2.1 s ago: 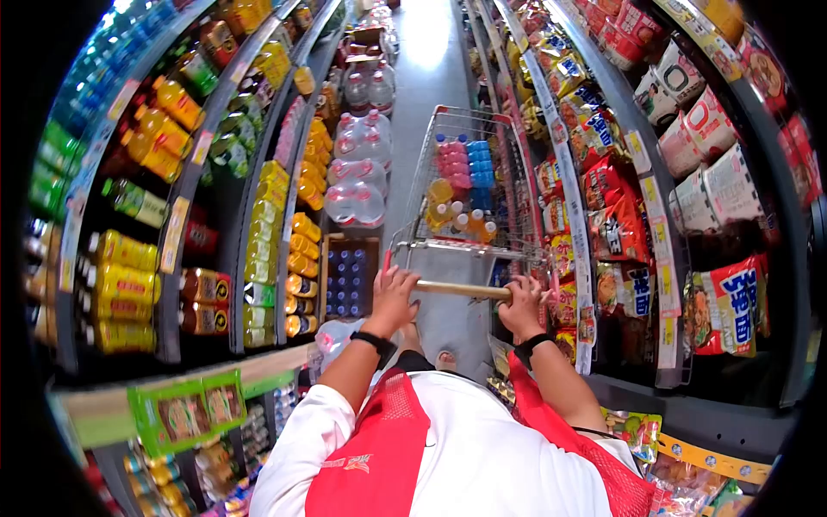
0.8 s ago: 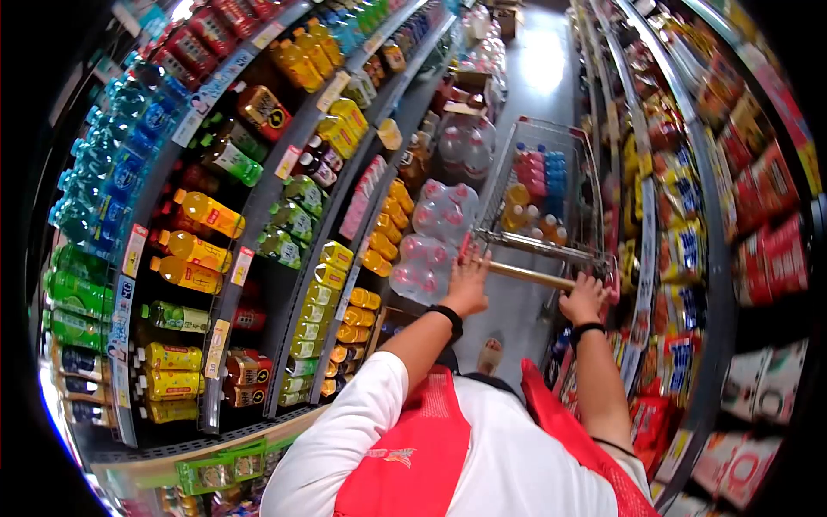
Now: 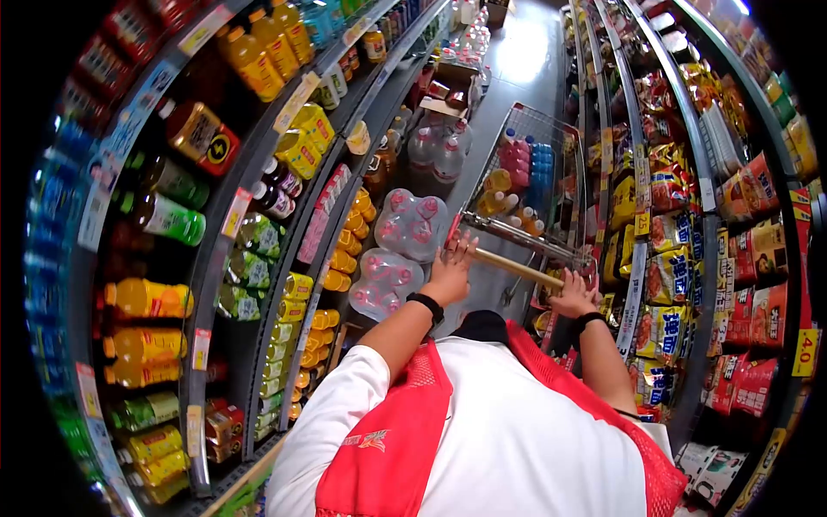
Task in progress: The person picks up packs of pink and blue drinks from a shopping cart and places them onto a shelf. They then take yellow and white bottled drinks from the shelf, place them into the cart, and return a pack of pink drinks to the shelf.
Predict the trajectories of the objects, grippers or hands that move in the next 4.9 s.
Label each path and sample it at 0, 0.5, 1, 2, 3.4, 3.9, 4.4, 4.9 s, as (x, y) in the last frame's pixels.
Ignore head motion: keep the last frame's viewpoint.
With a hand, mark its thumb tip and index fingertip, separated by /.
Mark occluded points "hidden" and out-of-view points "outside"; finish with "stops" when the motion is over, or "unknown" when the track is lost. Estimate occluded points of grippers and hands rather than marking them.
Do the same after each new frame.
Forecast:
metal shopping cart: (523, 200) (525, 160) (526, 133) (535, 122) (535, 110) (533, 111) (527, 118) (522, 110)
pink drink pack: hidden hidden hidden hidden (515, 64) (522, 68) (552, 36) (577, 13)
pink drink pack pair: (514, 160) (514, 160) (514, 160) (514, 160) (517, 95) (532, 111) (549, 85) (585, 76)
left hand: (463, 281)/(474, 239) (494, 204)/(498, 165) (507, 156)/(504, 120) outside (509, 79)/(514, 75) (510, 78)/(515, 73) stops
right hand: (550, 301)/(568, 268) (570, 215)/(583, 209) (573, 171)/(585, 155) (593, 126)/(593, 124) (513, 76)/(524, 64) (532, 75)/(536, 78) (560, 42)/(558, 42) (591, 24)/(590, 25)

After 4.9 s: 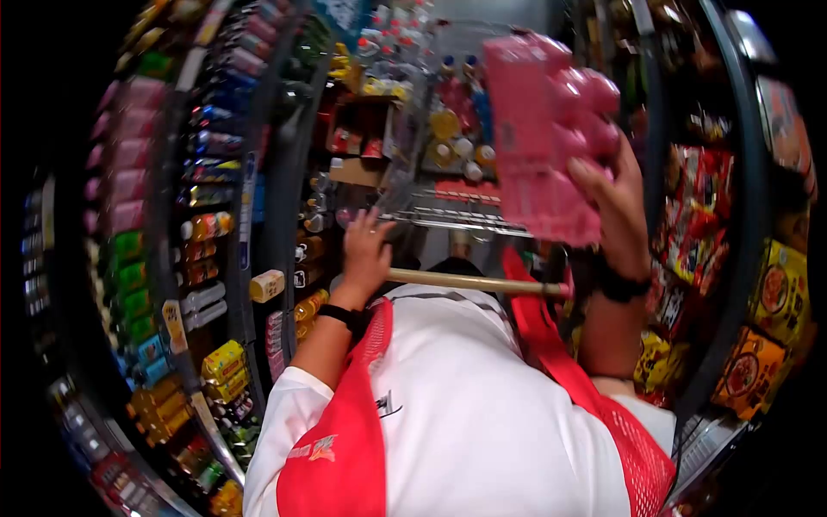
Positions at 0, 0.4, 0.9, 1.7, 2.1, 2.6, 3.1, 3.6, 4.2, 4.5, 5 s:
pink drink pack: (519, 136) (306, 224) (261, 260) (295, 197) (275, 162) (267, 143) stops
pink drink pack pair: (569, 142) (395, 197) (353, 233) (460, 225) (463, 218) (463, 227) (440, 208) (339, 156) (279, 157) (251, 140) (248, 141)
left hand: (386, 245)/(392, 225) (273, 239)/(314, 206) (236, 268)/(267, 248) (288, 197)/(307, 191) (279, 162)/(276, 159) (268, 152)/(257, 144) (314, 149)/(315, 145) (348, 180)/(354, 168) (274, 159)/(273, 157) (247, 160)/(231, 156) (241, 154)/(229, 150)
right hand: (574, 159)/(582, 118) (323, 260)/(347, 189) (300, 249)/(309, 208) (431, 236)/(466, 203) (445, 225)/(473, 192) (445, 236)/(488, 206) (423, 221)/(449, 200) (346, 198)/(349, 177) (367, 224)/(371, 207) (369, 226)/(376, 210) (361, 217)/(377, 214)

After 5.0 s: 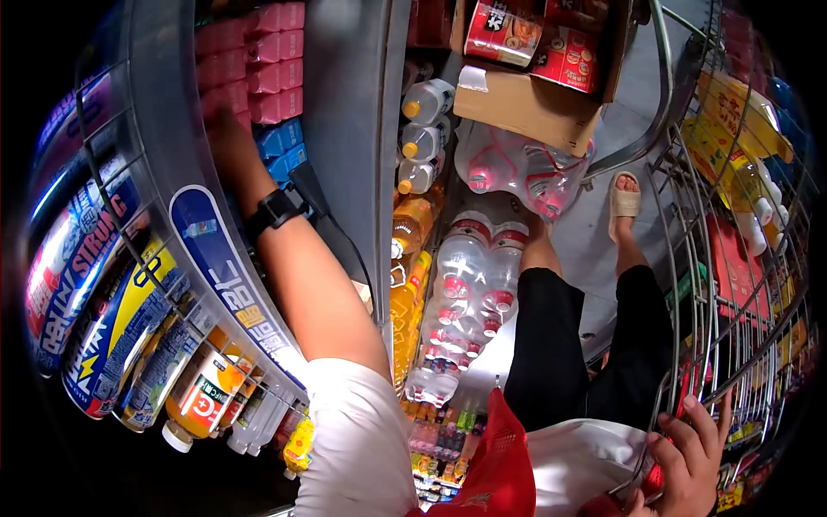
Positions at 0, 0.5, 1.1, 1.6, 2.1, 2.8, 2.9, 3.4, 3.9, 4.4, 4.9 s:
pink drink pack pair: (222, 71) (226, 49) stops
pink drink pack: hidden (751, 64) (751, 64) (739, 61) (723, 52) hidden outside (269, 70) (252, 61) (251, 55) (293, 53)
left hand: (221, 104)/(188, 108) (305, 89)/(231, 92) unknown

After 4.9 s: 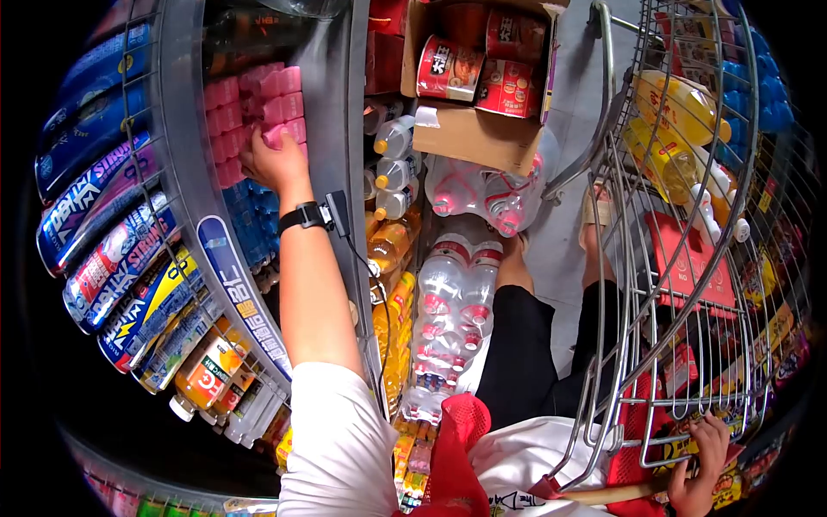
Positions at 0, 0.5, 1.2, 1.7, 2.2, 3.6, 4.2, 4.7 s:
blue drink pack: (769, 93) (769, 93) (769, 93) (769, 93) (769, 93) hidden (189, 466) (364, 363)
left hand: (283, 131)/(256, 127) (313, 127)/(261, 122) (292, 130)/(263, 134) (293, 127)/(261, 129) (663, 304)/(665, 207) (794, 141)/(779, 120) outside/(171, 511) (338, 361)/(315, 325)
right hand: (689, 459)/(696, 427) (692, 458)/(697, 429) (687, 467)/(696, 437) (686, 464)/(696, 438) (683, 498)/(717, 455) (730, 441)/(755, 408) (723, 439)/(754, 407) (725, 427)/(755, 396)

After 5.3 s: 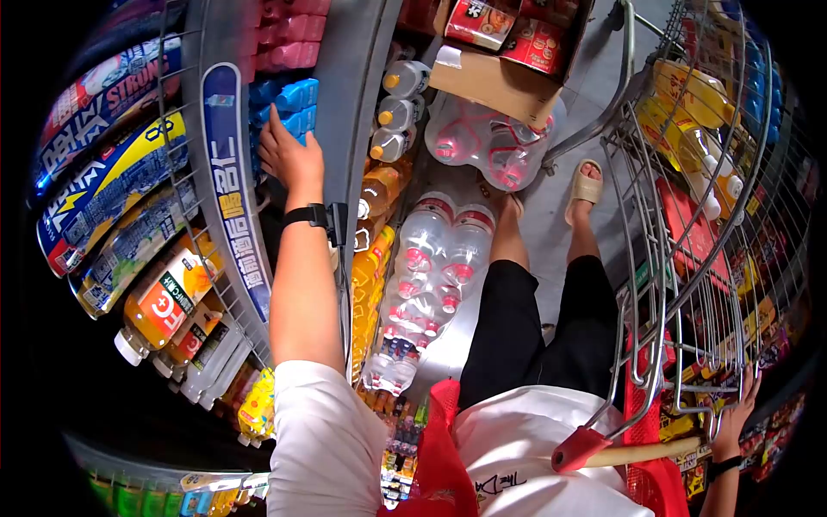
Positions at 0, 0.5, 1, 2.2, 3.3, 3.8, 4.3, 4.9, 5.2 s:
blue drink pack: (287, 110) (281, 105) (289, 133) stops
blue drink pack pair: (762, 93) (762, 93) (762, 93) hidden (277, 173) (249, 143) (258, 142) stops
left hand: (307, 133)/(273, 107) (319, 111)/(269, 100) unknown
right hand: (716, 398)/(740, 375) (706, 408)/(746, 372) (717, 404)/(747, 371) (710, 422)/(752, 375) (717, 398)/(750, 368) (718, 398)/(749, 367) (716, 399)/(743, 367) (716, 407)/(747, 371) (725, 410)/(749, 371)

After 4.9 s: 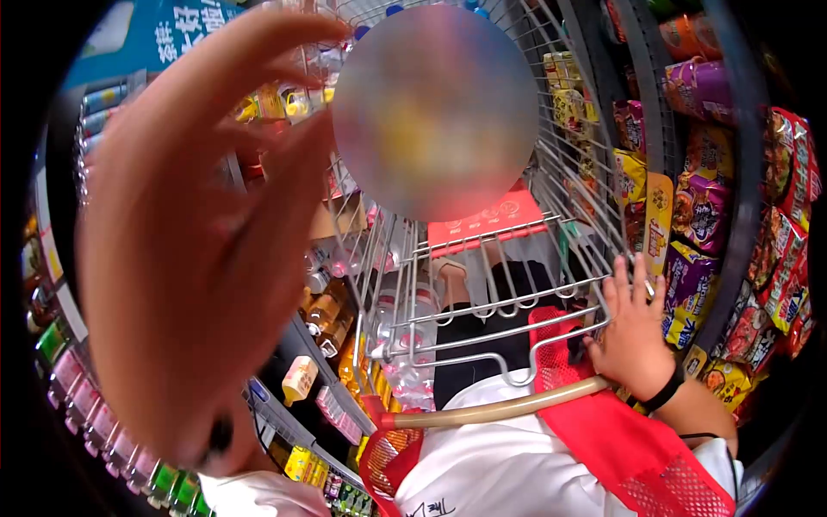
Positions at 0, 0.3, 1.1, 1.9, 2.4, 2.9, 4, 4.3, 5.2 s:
blue drink pack: (489, 37) (489, 37) (465, 85) (252, 361) (252, 308) (245, 297) stops
yellow drink bottle: (406, 124) (406, 124) (406, 124) (406, 124) (406, 124) (406, 124) (406, 124) (402, 126) (284, 385)
left hand: (303, 115)/(324, 22) (497, 45)/(482, 50) (442, 88)/(433, 77) (269, 388)/(251, 365) (267, 319)/(253, 315) (260, 311)/(249, 315) (391, 358)/(365, 324) (375, 358)/(353, 325) (315, 402)/(295, 381)
right hand: (588, 339)/(612, 278) (589, 338)/(612, 278) (597, 340)/(613, 283) (610, 331)/(613, 283) (623, 319)/(622, 277) (614, 321)/(625, 279) (484, 148)/(486, 141) (412, 124)/(404, 105) (238, 413)/(216, 399)

